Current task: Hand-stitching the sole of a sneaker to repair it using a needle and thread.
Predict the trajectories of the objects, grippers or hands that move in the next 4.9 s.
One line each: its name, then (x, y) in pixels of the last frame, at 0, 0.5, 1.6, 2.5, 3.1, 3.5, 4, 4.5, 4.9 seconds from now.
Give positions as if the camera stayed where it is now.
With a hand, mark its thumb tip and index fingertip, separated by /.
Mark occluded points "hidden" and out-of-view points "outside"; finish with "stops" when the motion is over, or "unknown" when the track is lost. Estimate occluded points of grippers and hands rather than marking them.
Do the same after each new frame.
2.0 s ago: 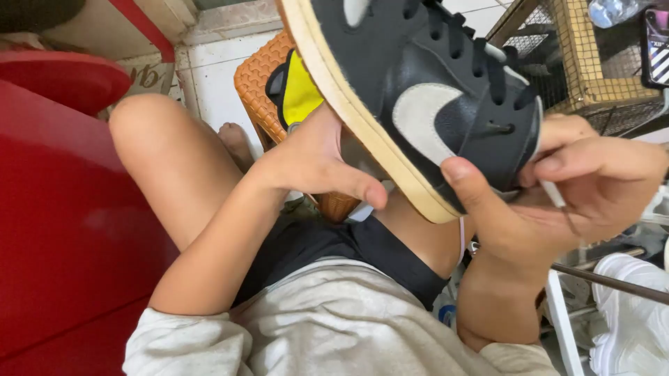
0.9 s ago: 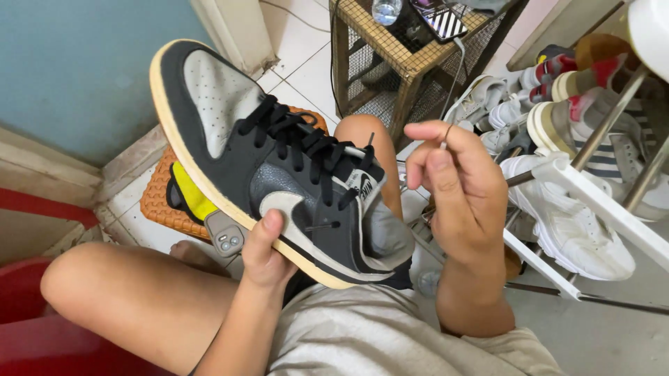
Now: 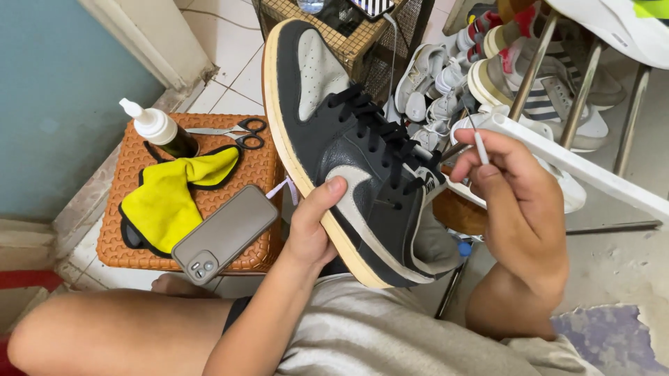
black and grey Nike sneaker: (353, 162) (394, 135) outside (378, 16) (106, 311) outside outside outside outside
white-handled metal hook needle: (482, 151) hidden outside outside (321, 193) (221, 355) outside (235, 375) outside
left hand: (341, 183)/(361, 160) (342, 146)/(377, 119) outside outside outside/(5, 280) outside/(68, 352) outside/(159, 352) outside/(146, 360) outside/(178, 351)
right hand: (487, 165)/(464, 137) (495, 148)/(524, 97) outside (469, 4)/outside (312, 202)/(312, 199) (220, 343)/(215, 347) outside (236, 360)/(232, 366) outside

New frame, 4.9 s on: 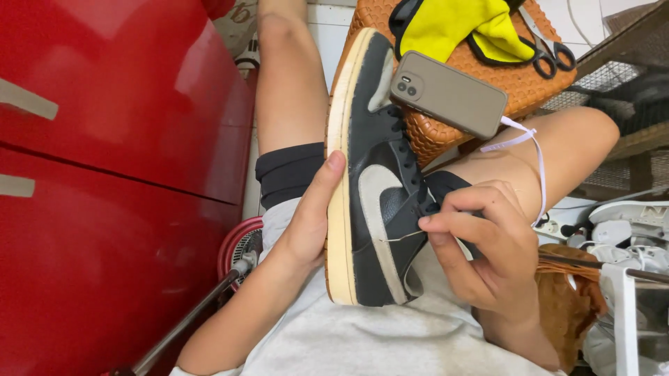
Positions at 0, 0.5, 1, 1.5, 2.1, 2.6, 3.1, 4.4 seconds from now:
black and grey Nike sneaker: (371, 172) (367, 173) (389, 165) (406, 176) (417, 180) (387, 165) (386, 166) (410, 197)
white-handled metal hook needle: (423, 231) (421, 230) (443, 227) (431, 227) (465, 228) (463, 218) (457, 189) (448, 199)
left hand: (337, 155)/(383, 154) (328, 151)/(378, 143) (367, 152)/(397, 140) (389, 199)/(406, 153) (399, 192)/(414, 149) (366, 177)/(381, 138) (359, 181)/(378, 127) (389, 217)/(387, 154)
right hand: (438, 222)/(428, 221) (438, 224)/(424, 219) (451, 223)/(450, 216) (443, 220)/(434, 218) (479, 222)/(475, 221) (466, 215)/(441, 217) (477, 181)/(455, 187) (471, 192)/(452, 193)

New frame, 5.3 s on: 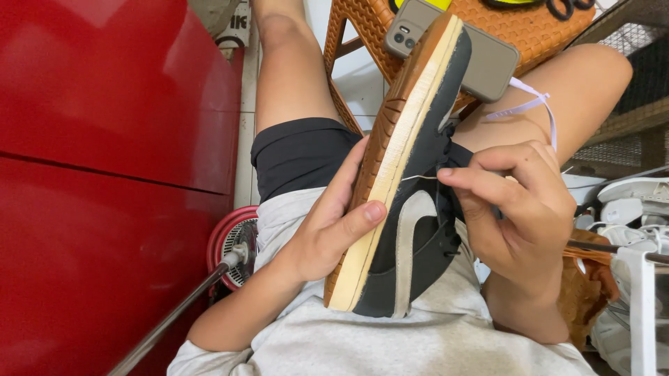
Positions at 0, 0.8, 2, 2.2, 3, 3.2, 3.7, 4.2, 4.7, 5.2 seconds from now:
black and grey Nike sneaker: (402, 178) (404, 176) (413, 186) stops
white-handled metal hook needle: (437, 179) (441, 176) (485, 144) (482, 161) (443, 167) (443, 167) (441, 167) (444, 163) (440, 165) (431, 180)
left hand: (379, 204)/(376, 134) (380, 202)/(378, 131) (382, 216)/(385, 139) (382, 215)/(390, 137) stops
right hand: (464, 173)/(448, 170) (470, 174)/(457, 171) (521, 140)/(494, 133) (495, 158)/(495, 146) (477, 165)/(454, 163) (472, 166)/(454, 163) (465, 164)/(453, 164) (469, 162)/(457, 162) (466, 165)/(452, 163) (457, 186)/(441, 176)

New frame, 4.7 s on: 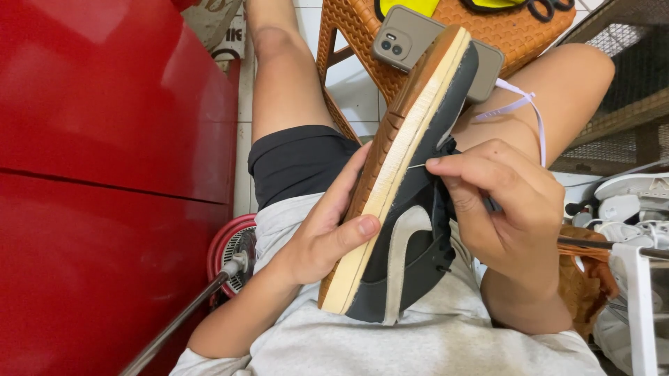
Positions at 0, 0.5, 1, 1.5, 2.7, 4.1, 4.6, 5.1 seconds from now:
white-handled metal hook needle: (425, 165) (417, 180) (429, 163) (422, 172) (429, 168) (426, 168) (422, 187) (442, 206)
left hand: (373, 217)/(379, 141) (374, 216)/(380, 139) (375, 216)/(380, 138) (374, 217)/(380, 140) (378, 221)/(378, 140) (376, 218)/(379, 140) (379, 220)/(377, 139) (390, 234)/(364, 136)
right hand: (449, 165)/(437, 163) (442, 185)/(427, 176) (453, 162)/(440, 162) (444, 173)/(432, 171) (452, 171)/(440, 167) (447, 169)/(438, 165) (425, 179)/(422, 165) (430, 187)/(434, 175)

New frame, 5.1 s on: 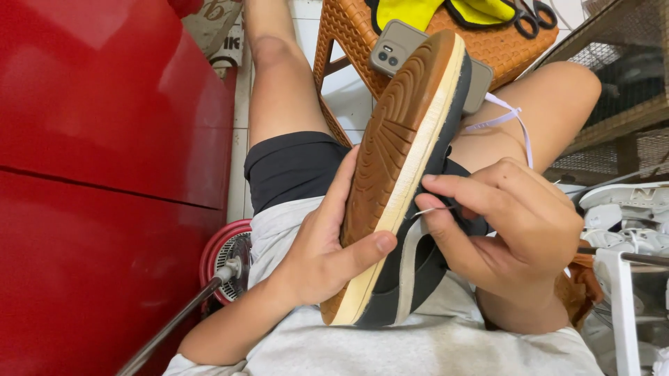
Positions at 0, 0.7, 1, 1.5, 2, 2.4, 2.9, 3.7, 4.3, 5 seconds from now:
black and grey Nike sneaker: (403, 183) (378, 143) (379, 151) (380, 162) (369, 173) (420, 190) stops
white-handled metal hook needle: (439, 209) (455, 218) (463, 222) (425, 249) (401, 254) (458, 226) (466, 212) (457, 217) (459, 214) (462, 213)
left hand: (390, 235)/(363, 142) (380, 251)/(309, 132) (377, 253)/(322, 137) (363, 254)/(333, 141) (393, 105)/(414, 3) (464, 93)/(483, 42) (463, 108)/(477, 53) (462, 113)/(475, 56) (466, 111)/(477, 55) (472, 111)/(483, 53)
right hand: (427, 191)/(432, 180) (470, 224)/(464, 247) (421, 201)/(433, 188) (393, 246)/(403, 227) (423, 270)/(372, 231) (475, 218)/(476, 220) (474, 213)/(469, 210) (466, 217)/(452, 217) (468, 212)/(457, 213) (472, 216)/(460, 211)

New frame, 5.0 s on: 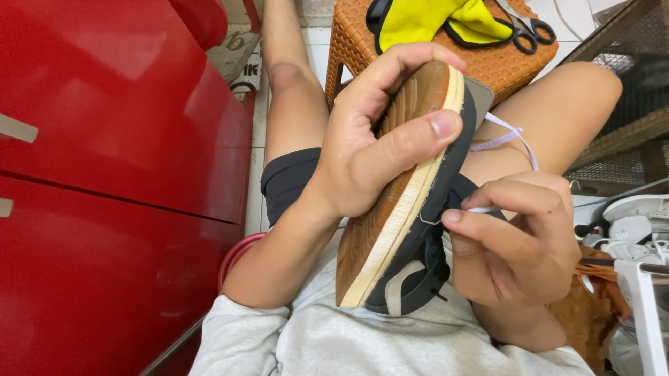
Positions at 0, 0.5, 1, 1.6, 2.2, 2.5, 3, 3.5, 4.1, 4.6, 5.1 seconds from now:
white-handled metal hook needle: (455, 216) (443, 226) (435, 225) (431, 221) (430, 220) (423, 226) (431, 219) stops
right hand: (464, 219)/(453, 214) (459, 218)/(449, 221) (455, 224)/(444, 219) (449, 219)/(444, 217) (447, 223)/(443, 218) (442, 229)/(435, 223) (451, 224)/(445, 218) (451, 221)/(446, 218) (451, 224)/(446, 218) stops

